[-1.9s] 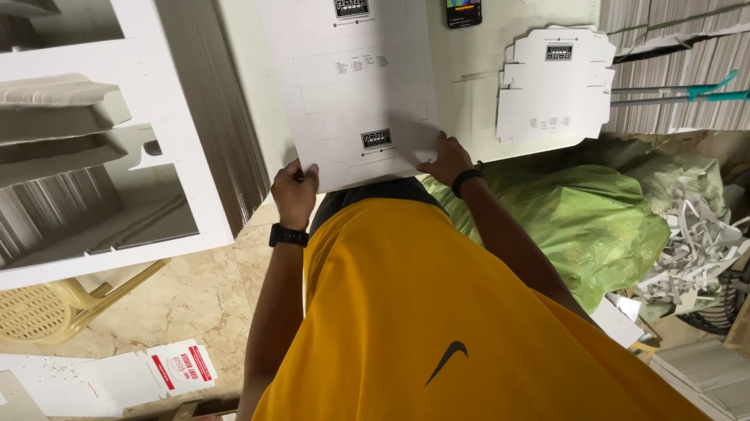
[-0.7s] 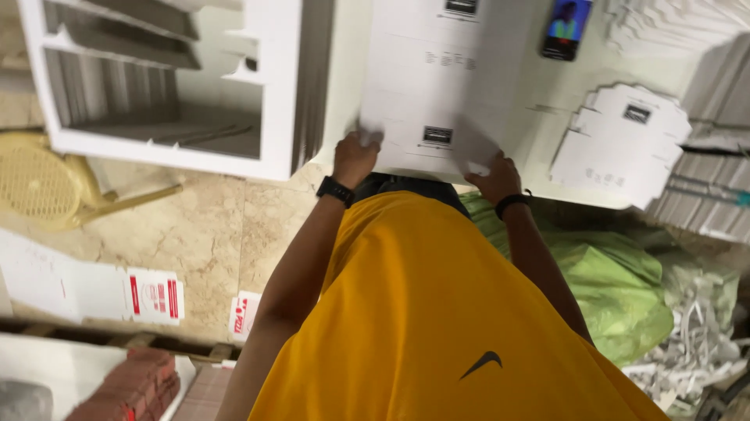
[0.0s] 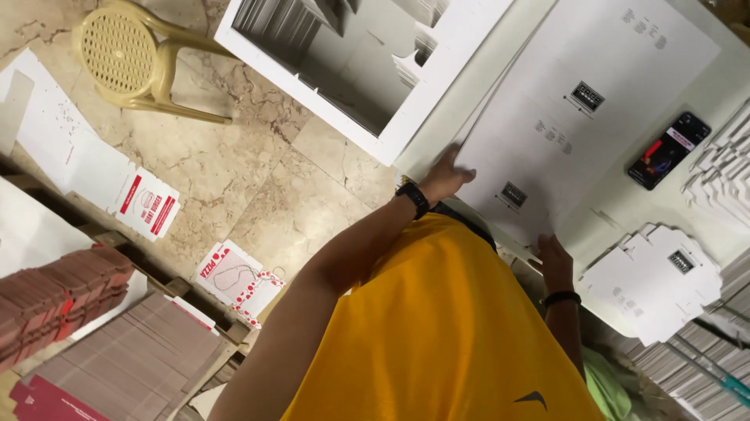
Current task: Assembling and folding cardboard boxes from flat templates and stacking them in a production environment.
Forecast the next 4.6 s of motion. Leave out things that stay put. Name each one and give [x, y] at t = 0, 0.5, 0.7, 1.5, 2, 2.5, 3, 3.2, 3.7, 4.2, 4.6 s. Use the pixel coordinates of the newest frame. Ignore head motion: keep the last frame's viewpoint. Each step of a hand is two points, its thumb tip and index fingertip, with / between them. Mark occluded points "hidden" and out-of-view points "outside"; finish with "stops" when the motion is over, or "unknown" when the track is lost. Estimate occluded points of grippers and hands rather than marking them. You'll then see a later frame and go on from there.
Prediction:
stack of white die-cut cardboard sheets: [574, 111] [581, 114] [578, 114] [564, 139] [559, 157] [550, 159] [548, 152] [558, 143] [544, 144] stops
left hand: [477, 165]/[460, 144] [479, 163]/[466, 149] [475, 147]/[462, 149] [485, 182]/[459, 165] [497, 192]/[477, 186] [442, 171]/[452, 146] [501, 150]/[493, 133] [526, 128]/[511, 125] [519, 105]/[478, 117] [522, 112]/[469, 118] [525, 106]/[474, 111]
right hand: [544, 230]/[546, 229] [566, 227]/[567, 221] [566, 225]/[570, 218] [568, 235]/[570, 238] [564, 242]/[588, 217] [581, 216]/[575, 205] [572, 197]/[582, 194] [588, 183]/[584, 183] [601, 186]/[571, 196] [610, 181]/[591, 188] [598, 189]/[570, 187]

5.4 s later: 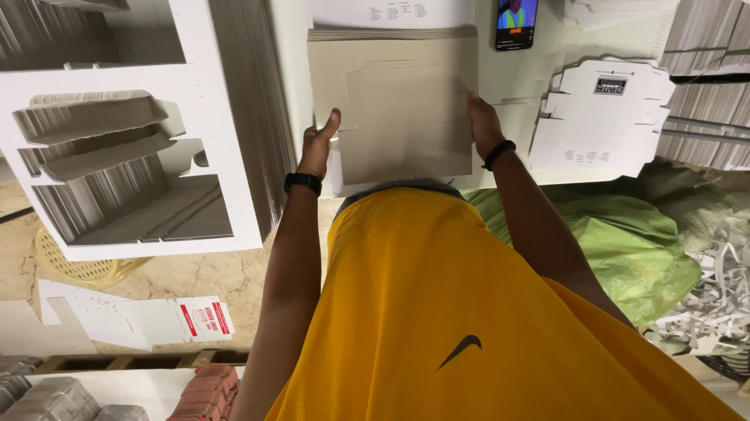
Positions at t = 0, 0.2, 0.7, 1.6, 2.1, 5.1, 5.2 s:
stack of white die-cut cardboard sheets: [396, 96] [399, 96] [396, 110] [398, 97] [397, 103] [394, 77] [399, 77]
left hand: [338, 113]/[320, 127] [332, 119]/[333, 123] [334, 165]/[323, 147] [350, 156]/[331, 135] [345, 131]/[321, 131] [377, 175]/[373, 187] [379, 176]/[373, 185]
right hand: [471, 92]/[463, 97] [476, 96]/[462, 105] [499, 153]/[479, 147] [466, 133]/[477, 111] [456, 152]/[472, 118] unknown

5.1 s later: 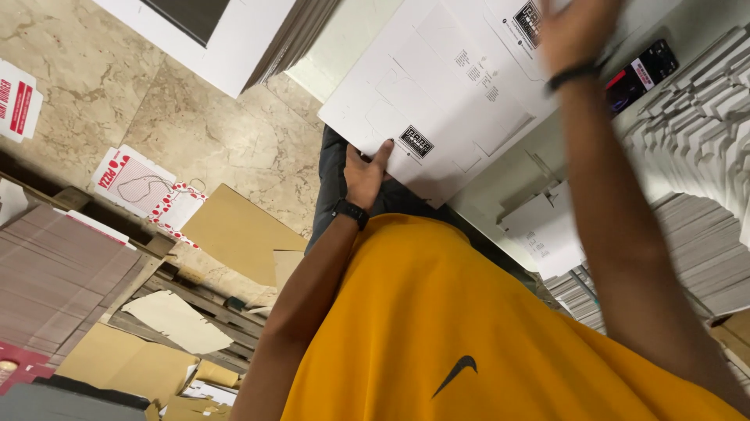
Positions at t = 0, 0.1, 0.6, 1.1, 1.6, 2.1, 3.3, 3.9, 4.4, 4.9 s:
stack of white die-cut cardboard sheets: [486, 64] [490, 68] [484, 69] [477, 68] [478, 68] [491, 72] [498, 73] [487, 70] [490, 78] [494, 78]
left hand: [389, 138]/[366, 141] [391, 142]/[368, 138] [390, 144]/[369, 150] [395, 150]/[368, 151] [348, 91]/[322, 79] [377, 90]/[369, 69] [425, 60]/[402, 28] [389, 103]/[376, 40] [389, 98]/[390, 64] [389, 100]/[391, 58]

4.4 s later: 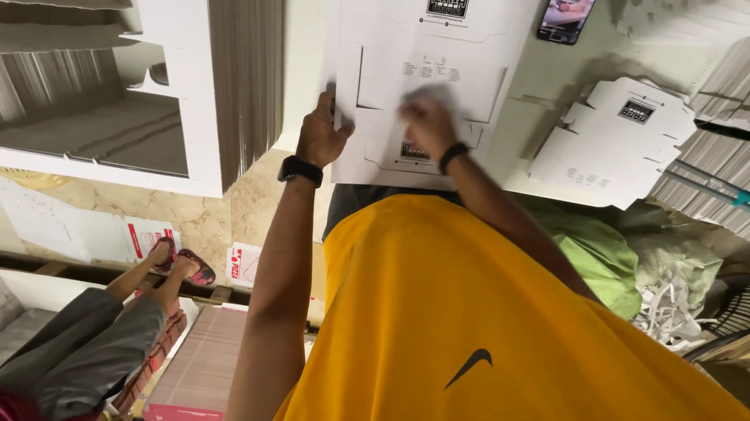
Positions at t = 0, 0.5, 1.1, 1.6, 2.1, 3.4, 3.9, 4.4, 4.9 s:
left hand: [353, 126]/[341, 100] [351, 129]/[336, 97] [347, 133]/[335, 105] [358, 113]/[333, 104] [369, 123]/[332, 104] [380, 153]/[336, 139] [369, 151]/[329, 129] [376, 114]/[351, 106] [374, 127]/[350, 122]
right hand: [410, 102]/[411, 106] [361, 129]/[371, 145] [364, 129]/[370, 140] [361, 132]/[371, 142] [369, 130]/[376, 147] [380, 145]/[394, 152] [556, 39]/outside [381, 100]/[386, 122] [364, 107]/[371, 120]

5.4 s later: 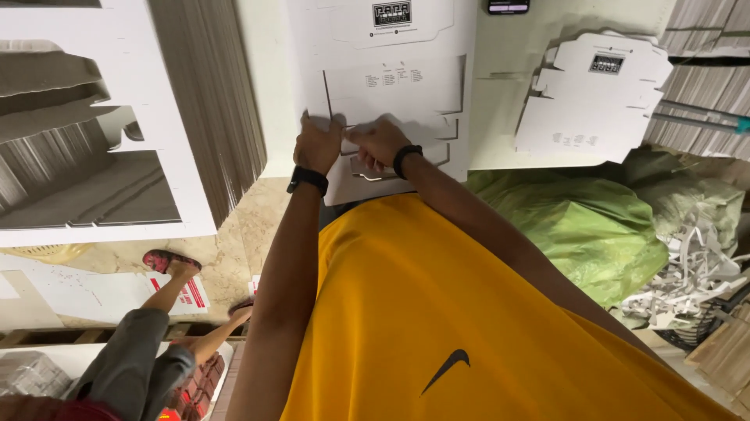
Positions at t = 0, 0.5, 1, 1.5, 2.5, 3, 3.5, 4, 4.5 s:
stack of white die-cut cardboard sheets: [389, 68] [387, 76] [391, 80] [385, 68] [408, 62] [384, 63] [377, 60] [375, 60] [378, 52]
left hand: [342, 119]/[310, 115] [342, 125]/[311, 120] [344, 137]/[319, 128] [350, 137]/[321, 129] [373, 121]/[329, 112] [340, 144]/[312, 122] [397, 117]/[358, 65] [438, 107]/[375, 48] [440, 101]/[374, 50]
right hand: [344, 136]/[359, 160] [341, 152]/[363, 162] [355, 146]/[366, 157] [356, 152]/[370, 162] [355, 145]/[365, 152] [435, 123]/[445, 126] [436, 129]/[439, 144] [429, 133]/[436, 147] [427, 137]/[437, 148]

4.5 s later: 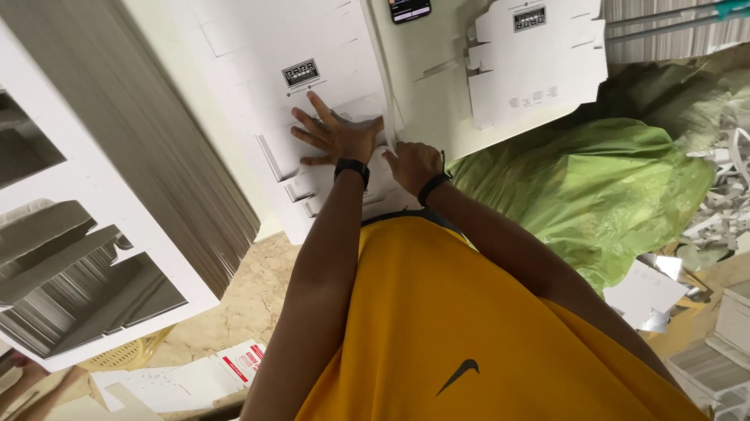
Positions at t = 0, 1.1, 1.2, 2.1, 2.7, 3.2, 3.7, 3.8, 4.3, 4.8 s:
left hand: [386, 117]/[307, 98] [399, 152]/[333, 108] [400, 151]/[333, 108] [401, 154]/[339, 107] [397, 154]/[340, 104] [401, 154]/[342, 106] stops
right hand: [385, 153]/[403, 158] [406, 154]/[414, 151] [407, 154]/[415, 150] [392, 158]/[408, 158] [395, 153]/[404, 175] outside [411, 15]/outside [410, 40]/outside [412, 53]/outside [411, 52]/outside

